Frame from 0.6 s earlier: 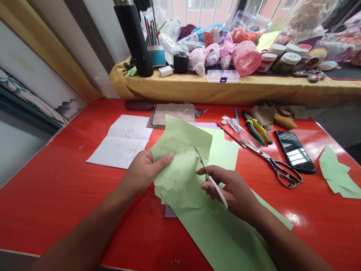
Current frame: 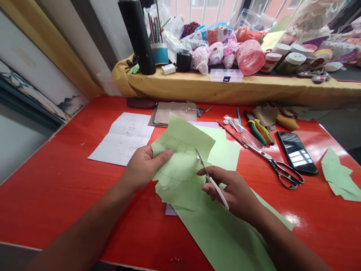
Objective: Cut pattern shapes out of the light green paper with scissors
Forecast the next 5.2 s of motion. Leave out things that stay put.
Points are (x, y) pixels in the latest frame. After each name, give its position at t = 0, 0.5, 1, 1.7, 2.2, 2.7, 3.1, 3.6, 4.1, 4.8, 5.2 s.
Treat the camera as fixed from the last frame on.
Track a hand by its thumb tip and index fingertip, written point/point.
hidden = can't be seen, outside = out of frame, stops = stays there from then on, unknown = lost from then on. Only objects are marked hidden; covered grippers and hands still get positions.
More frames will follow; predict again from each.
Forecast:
light green paper with drawn pattern: (182, 161) (180, 162) (181, 162) (181, 163) (181, 163) (181, 163) (179, 165) (170, 158) (177, 169) (198, 162) (200, 162)
white-handled scissors: (210, 179) (210, 180) (210, 180) (210, 180) (210, 180) (210, 180) (210, 181) (214, 185) (226, 165) (239, 156) (245, 155)
left hand: (177, 151)/(176, 151) (175, 151)/(174, 148) (177, 151)/(175, 151) (177, 153)/(176, 152) (176, 153)/(175, 151) (177, 153)/(176, 153) (175, 153)/(176, 151) (164, 142)/(163, 139) (173, 155)/(172, 152) (170, 151)/(186, 158) (197, 190)/(199, 177)
right hand: (199, 184)/(198, 179) (198, 184)/(197, 180) (198, 185)/(197, 179) (198, 185)/(197, 180) (198, 184)/(197, 180) (198, 185)/(197, 180) (197, 185)/(197, 181) (201, 192)/(198, 183) (216, 161)/(211, 158) (223, 156)/(224, 160) (232, 150)/(230, 154)

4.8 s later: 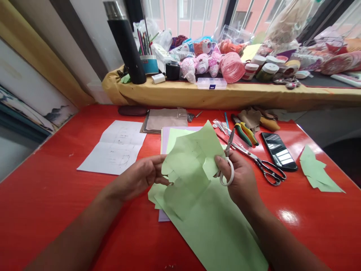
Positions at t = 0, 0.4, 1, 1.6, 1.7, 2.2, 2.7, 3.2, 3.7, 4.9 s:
light green paper with drawn pattern: (189, 166) (192, 165) (186, 164) (180, 185) (179, 184) (178, 190) (177, 190) (179, 191) (179, 192) (171, 193)
white-handled scissors: (227, 158) (233, 157) (223, 163) (214, 168) (213, 169) (210, 170) (212, 170) (215, 169) (215, 169) (226, 159)
left hand: (161, 156)/(178, 162) (188, 192)/(191, 180) (180, 168)/(179, 175) (163, 165)/(177, 156) (173, 170)/(178, 165) (176, 164)/(175, 168) (178, 167)/(174, 171) (177, 167)/(174, 173) (177, 167)/(175, 173) (173, 169)/(170, 170)
right hand: (212, 158)/(214, 162) (221, 152)/(220, 156) (210, 158)/(210, 163) (201, 168)/(203, 170) (201, 168)/(203, 170) (198, 171)/(201, 176) (199, 171)/(201, 173) (202, 168)/(203, 167) (203, 168)/(204, 167) (215, 158)/(215, 158)

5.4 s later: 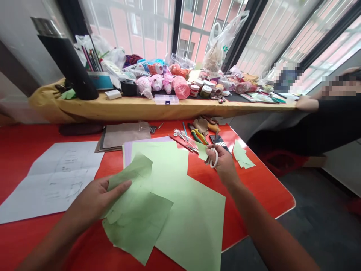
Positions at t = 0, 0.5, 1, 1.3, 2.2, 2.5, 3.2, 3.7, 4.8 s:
light green paper with drawn pattern: (135, 209) (139, 210) (144, 211) (144, 213) (152, 180) (151, 185) (145, 187) (139, 181) (131, 174)
white-handled scissors: (214, 152) (251, 159) (232, 166) (184, 167) (180, 159) (181, 161) (179, 164) (179, 161) (164, 184)
small green paper scrap: (202, 151) (240, 156) (236, 158) stops
left hand: (138, 185)/(134, 189) (142, 186)/(137, 190) (142, 186)/(139, 187) (141, 185)/(144, 186) (141, 181)/(148, 182) (149, 183)/(147, 185) (146, 183)/(144, 183) (137, 173)/(135, 181) (128, 172)/(123, 178)
right hand: (207, 149)/(208, 149) (246, 153)/(246, 157) (225, 162)/(224, 163) (178, 168)/(176, 167) (172, 157)/(174, 158) (172, 159)/(175, 160) (169, 164)/(171, 166) (172, 159)/(171, 160) (156, 187)/(154, 184)

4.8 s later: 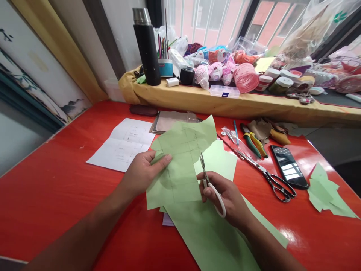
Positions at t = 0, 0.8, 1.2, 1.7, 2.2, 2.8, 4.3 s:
light green paper with drawn pattern: (178, 162) (183, 167) (184, 167) (184, 167) (184, 168) (181, 165) (179, 167)
left hand: (177, 159)/(170, 164) (183, 163)/(176, 170) (184, 166)/(180, 173) (182, 163)/(180, 173) (181, 164)/(181, 172) (178, 163)/(177, 171) (175, 160)/(171, 167)

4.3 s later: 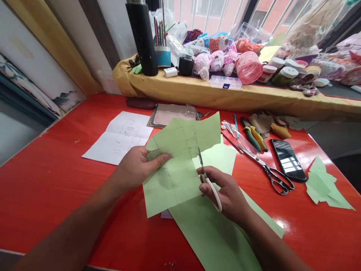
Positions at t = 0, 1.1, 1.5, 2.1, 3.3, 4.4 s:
light green paper with drawn pattern: (177, 161) (175, 162) (172, 163) (171, 164) (181, 154) (187, 167)
white-handled scissors: (207, 180) (205, 180) (205, 180) (206, 180) (214, 176) (240, 156)
left hand: (173, 154)/(169, 161) (172, 160)/(169, 165) (171, 159)/(167, 167) (166, 164)/(168, 158) (170, 171)/(175, 153) (171, 165)/(172, 170)
right hand: (196, 184)/(196, 177) (195, 182)/(195, 176) (195, 183)/(195, 178) (194, 184)/(194, 179) (203, 178)/(200, 172) (237, 149)/(228, 163)

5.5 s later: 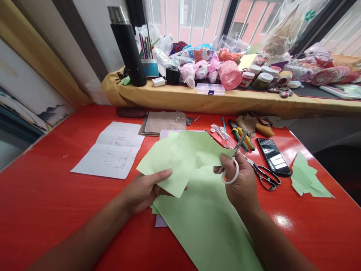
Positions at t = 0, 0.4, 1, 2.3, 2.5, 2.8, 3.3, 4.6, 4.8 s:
light green paper with drawn pattern: (179, 159) (169, 150) (158, 138) (174, 150) (174, 150) (175, 150) (172, 150) (169, 146) (168, 147)
white-handled scissors: (233, 158) (221, 162) (199, 179) (207, 175) (207, 175) (207, 175) (206, 176) (203, 179) (202, 179)
left hand: (174, 168)/(180, 166) (168, 162)/(172, 166) (166, 156)/(167, 155) (172, 170)/(179, 168) (173, 170)/(179, 168) (174, 170)/(179, 168) (172, 166)/(175, 168) (163, 160)/(156, 150) (162, 159)/(157, 149)
right hand: (221, 154)/(224, 159) (217, 156)/(209, 157) (190, 179)/(187, 176) (199, 174)/(194, 171) (199, 175)/(194, 171) (199, 174)/(194, 171) (197, 175)/(194, 173) (191, 181)/(190, 178) (190, 182)/(190, 178)

